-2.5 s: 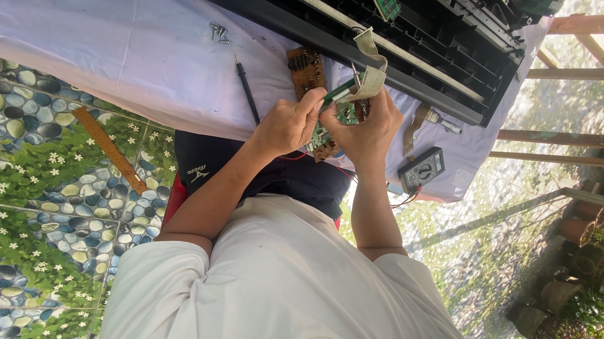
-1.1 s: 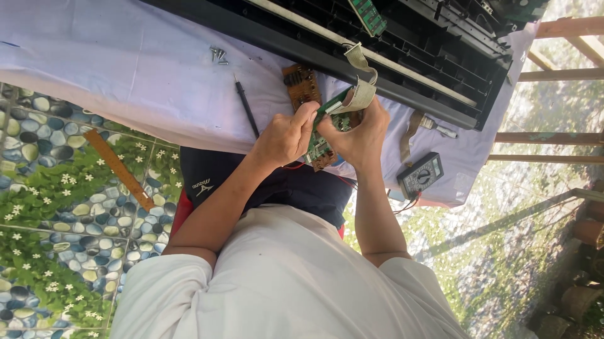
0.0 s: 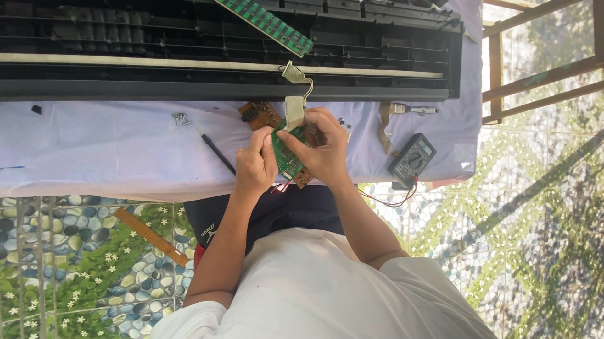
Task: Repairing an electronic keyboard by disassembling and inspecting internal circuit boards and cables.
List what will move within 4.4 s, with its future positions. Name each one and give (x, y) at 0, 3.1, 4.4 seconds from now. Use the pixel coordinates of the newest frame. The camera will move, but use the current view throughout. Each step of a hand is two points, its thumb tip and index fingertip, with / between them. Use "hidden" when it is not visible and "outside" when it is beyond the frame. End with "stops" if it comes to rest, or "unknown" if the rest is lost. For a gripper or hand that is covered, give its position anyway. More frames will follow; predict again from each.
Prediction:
square green circuit board with ribbon cable: (291, 151) hidden outside
shorter olive-green contact strip board with brown back: (152, 236) (104, 273) (428, 70)
left hand: (267, 139)/(277, 132) (164, 282)/(166, 282) (303, 92)/(303, 87)
right hand: (280, 133)/(295, 124) (395, 105)/(397, 100) (380, 93)/(383, 110)

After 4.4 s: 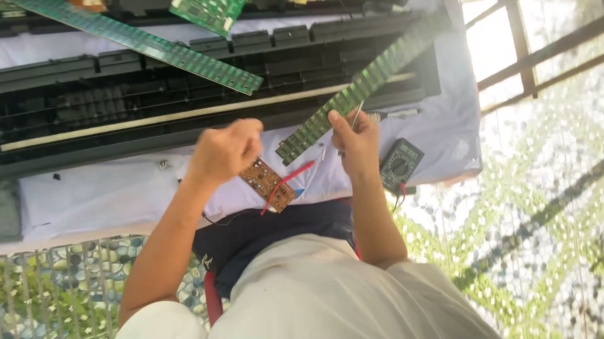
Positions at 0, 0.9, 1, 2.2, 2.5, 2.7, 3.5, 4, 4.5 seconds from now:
shorter olive-green contact strip board with brown back: (363, 87) (350, 29) (337, 23) (360, 72) stops
long bright green contact strip board: (132, 40) (132, 40) (132, 40) (102, 74) (76, 107) (76, 128) (116, 123) (112, 123) (107, 124)
small clear-handled screwdriver: (357, 117) (399, 87) (388, 75) (234, 78) (223, 93) (223, 101) (237, 87) (233, 87) (232, 84)
left hand: (256, 136)/(256, 130) (144, 141)/(154, 142) (136, 144)/(147, 144) (71, 179)/(66, 170) (69, 165)/(40, 153) (89, 157)/(48, 145) (103, 153)/(65, 138) (96, 152)/(61, 139) (97, 149)/(60, 135)
right hand: (333, 113)/(342, 127) (381, 95)/(394, 92) (365, 81)/(381, 78) (217, 96)/(217, 68) (211, 113)/(206, 85) (213, 116)/(203, 94) (236, 105)/(222, 86) (233, 102)/(214, 82) (232, 99)/(217, 77)

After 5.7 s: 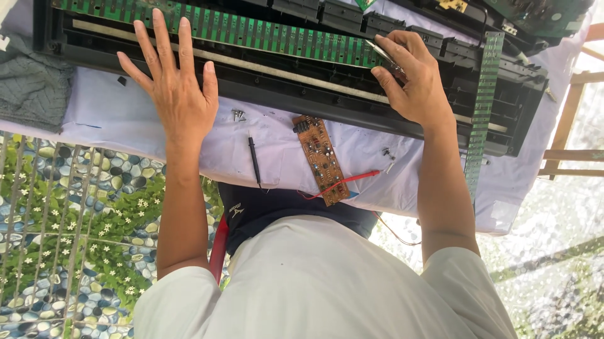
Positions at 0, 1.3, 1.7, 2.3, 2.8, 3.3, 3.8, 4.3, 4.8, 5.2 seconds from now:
shorter olive-green contact strip board with brown back: (482, 118) (482, 118) (482, 118) (482, 118) (482, 118) (478, 114) (491, 107) (467, 86) (458, 95) (451, 97)
long bright green contact strip board: (222, 29) (219, 35) (218, 35) (233, 42) stops
small clear-handled screwdriver: (387, 59) (379, 71) (379, 72) (437, 89) (463, 176) (481, 177) (464, 109) (440, 94) (426, 88) (437, 79)
left hand: (208, 59)/(185, 21) (203, 62)/(187, 33) (200, 63)/(188, 33) (208, 68)/(189, 27) (335, 84)/(336, 45) (341, 92)/(349, 55) stops
right hand: (375, 67)/(377, 40) (363, 85)/(366, 58) (362, 88)/(367, 59) (411, 97)/(429, 75) (442, 174)/(464, 175) (452, 174)/(465, 184) (444, 103)/(437, 115) (423, 91)/(417, 107) (407, 97)/(425, 81) (424, 81)/(424, 84)

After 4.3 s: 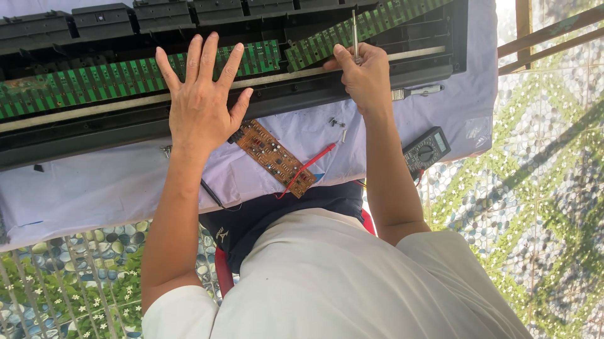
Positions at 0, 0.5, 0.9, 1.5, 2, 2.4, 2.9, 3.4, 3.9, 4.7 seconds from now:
shorter olive-green contact strip board with brown back: (377, 23) (366, 38) (364, 40) (359, 36) (358, 35) (358, 46) (355, 39) (354, 38) (363, 31) (377, 34)
small clear-handled screwdriver: (356, 42) (336, 43) (345, 28) (335, 40) (341, 43) (334, 47) (333, 46) (336, 44) (406, 23) (453, 37)
right hand: (337, 46)/(339, 65) (325, 59)/(333, 36) (334, 35)/(337, 38) (320, 63)/(324, 33) (322, 62)/(327, 35) (320, 64)/(325, 38) (323, 64)/(322, 37) (321, 64)/(321, 37) (373, 50)/(389, 11) (423, 49)/(437, 18)

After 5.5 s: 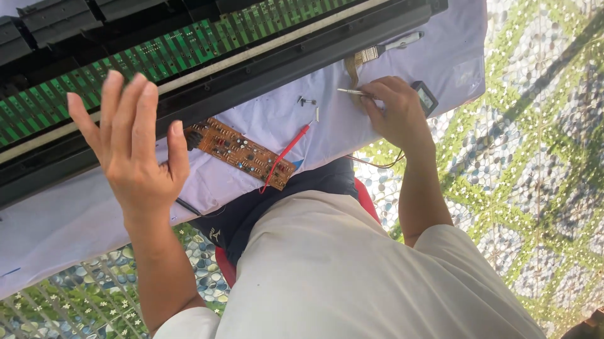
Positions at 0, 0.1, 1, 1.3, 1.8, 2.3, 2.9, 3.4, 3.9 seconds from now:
left hand: (174, 120)/(154, 89) (179, 136)/(167, 110) (218, 68)/(192, 24) (223, 66)/(193, 22) (223, 65)/(194, 22) (223, 66)/(199, 22) (164, 76)/(141, 39) (165, 78)/(144, 38) (154, 86)/(149, 44)
right hand: (363, 95)/(361, 91) (365, 95)/(361, 87) (303, 105)/(303, 97) (313, 124)/(315, 106) (296, 146)/(294, 128) (303, 135)/(303, 130) (299, 131)/(296, 124) (279, 133)/(275, 126) (283, 97)/(282, 90)

